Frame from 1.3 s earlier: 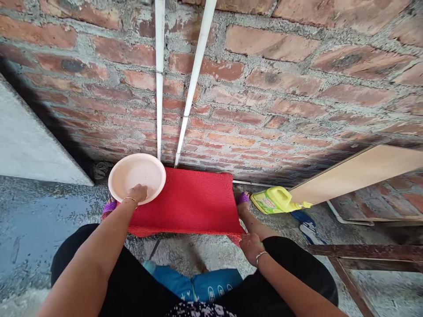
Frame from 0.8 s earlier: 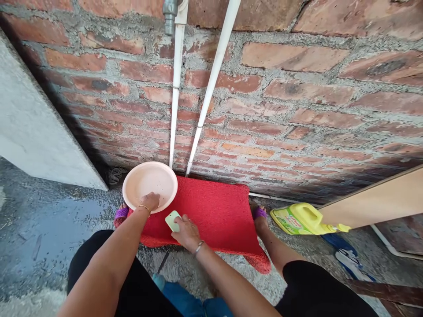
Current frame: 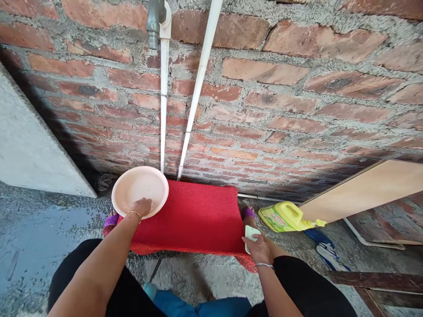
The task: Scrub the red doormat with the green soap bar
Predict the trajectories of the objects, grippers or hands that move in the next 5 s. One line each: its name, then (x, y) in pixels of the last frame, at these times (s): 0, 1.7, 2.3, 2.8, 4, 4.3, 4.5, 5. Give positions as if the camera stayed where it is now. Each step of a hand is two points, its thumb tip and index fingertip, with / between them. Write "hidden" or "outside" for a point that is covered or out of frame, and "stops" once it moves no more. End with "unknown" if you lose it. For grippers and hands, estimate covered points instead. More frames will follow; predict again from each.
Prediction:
pale green soap bar: hidden (245, 229) (166, 229) (176, 230) (192, 230) (195, 231) (195, 230) (201, 231)

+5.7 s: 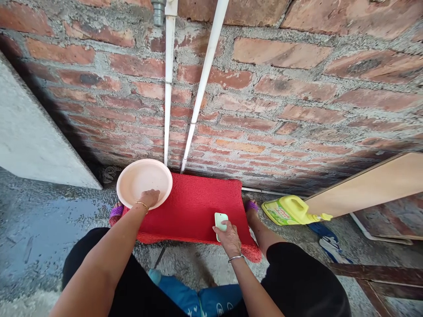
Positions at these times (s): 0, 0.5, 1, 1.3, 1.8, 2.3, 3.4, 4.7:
pale green soap bar: (221, 224) (229, 225) (234, 225) (234, 224) (209, 215) (191, 210) (216, 213) (173, 205)
right hand: (216, 226)/(220, 223) (223, 226)/(228, 224) (227, 225)/(233, 225) (227, 225)/(233, 225) (203, 221)/(208, 216) (188, 218)/(191, 211) (211, 216)/(215, 213) (171, 213)/(173, 207)

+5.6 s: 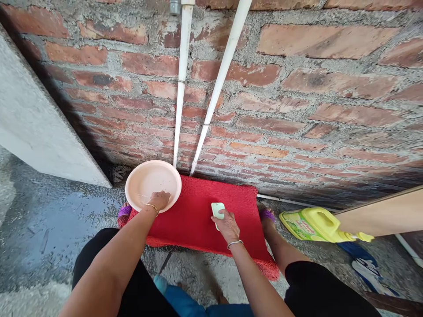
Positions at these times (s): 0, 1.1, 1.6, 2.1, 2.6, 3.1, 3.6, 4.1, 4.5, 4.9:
pale green soap bar: (218, 212) (186, 201) (204, 203) (236, 210) (250, 215) (187, 195) (202, 195) (244, 207) (245, 206) (188, 191)
left hand: (164, 198)/(167, 198) (165, 199)/(168, 198) (164, 199)/(168, 198) (165, 198)/(168, 198) (165, 198)/(168, 198) (170, 198)/(173, 197) (169, 196)/(174, 197) (164, 198)/(169, 197) (155, 201)/(160, 191) (158, 200)/(161, 191)
right hand: (214, 216)/(217, 213) (181, 209)/(186, 203) (199, 208)/(203, 204) (229, 212)/(235, 211) (237, 213)/(244, 213) (184, 201)/(188, 197) (198, 200)/(201, 196) (237, 207)/(243, 207) (236, 206)/(243, 206) (184, 196)/(187, 193)

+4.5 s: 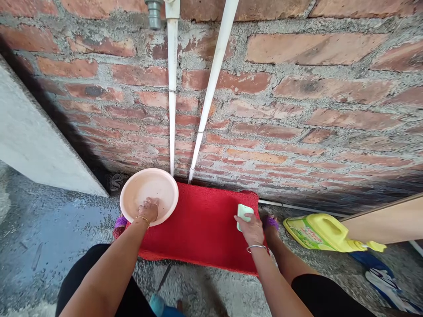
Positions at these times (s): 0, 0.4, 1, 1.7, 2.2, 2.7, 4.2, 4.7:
pale green soap bar: (245, 215) (185, 200) (184, 192) (239, 203) (234, 199) (181, 187) (237, 207) (181, 208)
left hand: (151, 212)/(157, 201) (154, 210)/(157, 200) (156, 211)/(158, 200) (155, 211)/(157, 200) (157, 210)/(158, 200) (157, 210)/(157, 200) (155, 211)/(157, 201) (150, 219)/(159, 215)
right hand: (235, 215)/(242, 215) (181, 205)/(184, 202) (179, 199)/(183, 195) (232, 203)/(238, 203) (226, 200)/(233, 200) (178, 194)/(180, 190) (229, 208)/(235, 207) (176, 210)/(181, 207)

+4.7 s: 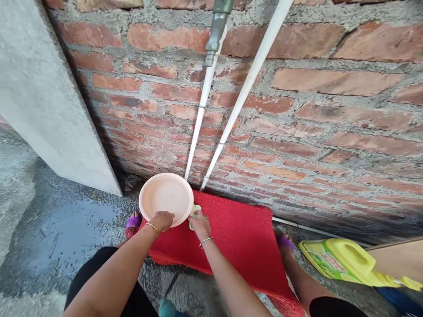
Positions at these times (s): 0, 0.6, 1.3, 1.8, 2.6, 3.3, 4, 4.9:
pale green soap bar: (195, 214) (202, 220) (190, 234) (192, 244) (189, 252) (190, 242) (195, 244) (199, 250)
left hand: (166, 221)/(173, 219) (163, 230)/(171, 225) (163, 228)/(171, 223) (164, 227)/(170, 224) (164, 230)/(171, 224) (172, 231)/(177, 219) (169, 229)/(177, 219) (169, 230)/(177, 220)
right hand: (190, 216)/(194, 214) (194, 219)/(200, 219) (183, 238)/(188, 234) (185, 249)/(189, 243) (184, 260)/(187, 252) (186, 250)/(189, 242) (190, 251)/(194, 245) (196, 261)/(198, 252)

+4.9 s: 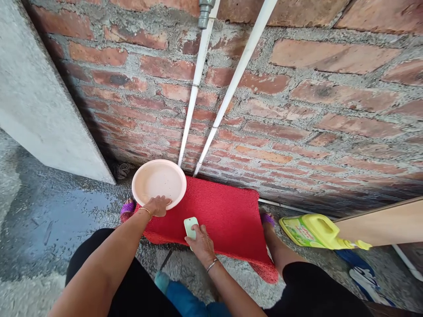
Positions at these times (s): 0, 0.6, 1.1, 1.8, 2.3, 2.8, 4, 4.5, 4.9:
pale green soap bar: (192, 229) (194, 223) (216, 230) (223, 234) (223, 234) (212, 232) (241, 240) (252, 243) (226, 233)
right hand: (189, 238)/(191, 230) (191, 229)/(193, 224) (210, 232)/(214, 230) (216, 237)/(219, 233) (219, 239)/(221, 234) (209, 238)/(211, 233) (234, 241)/(238, 239) (244, 242)/(248, 242) (222, 238)/(225, 233)

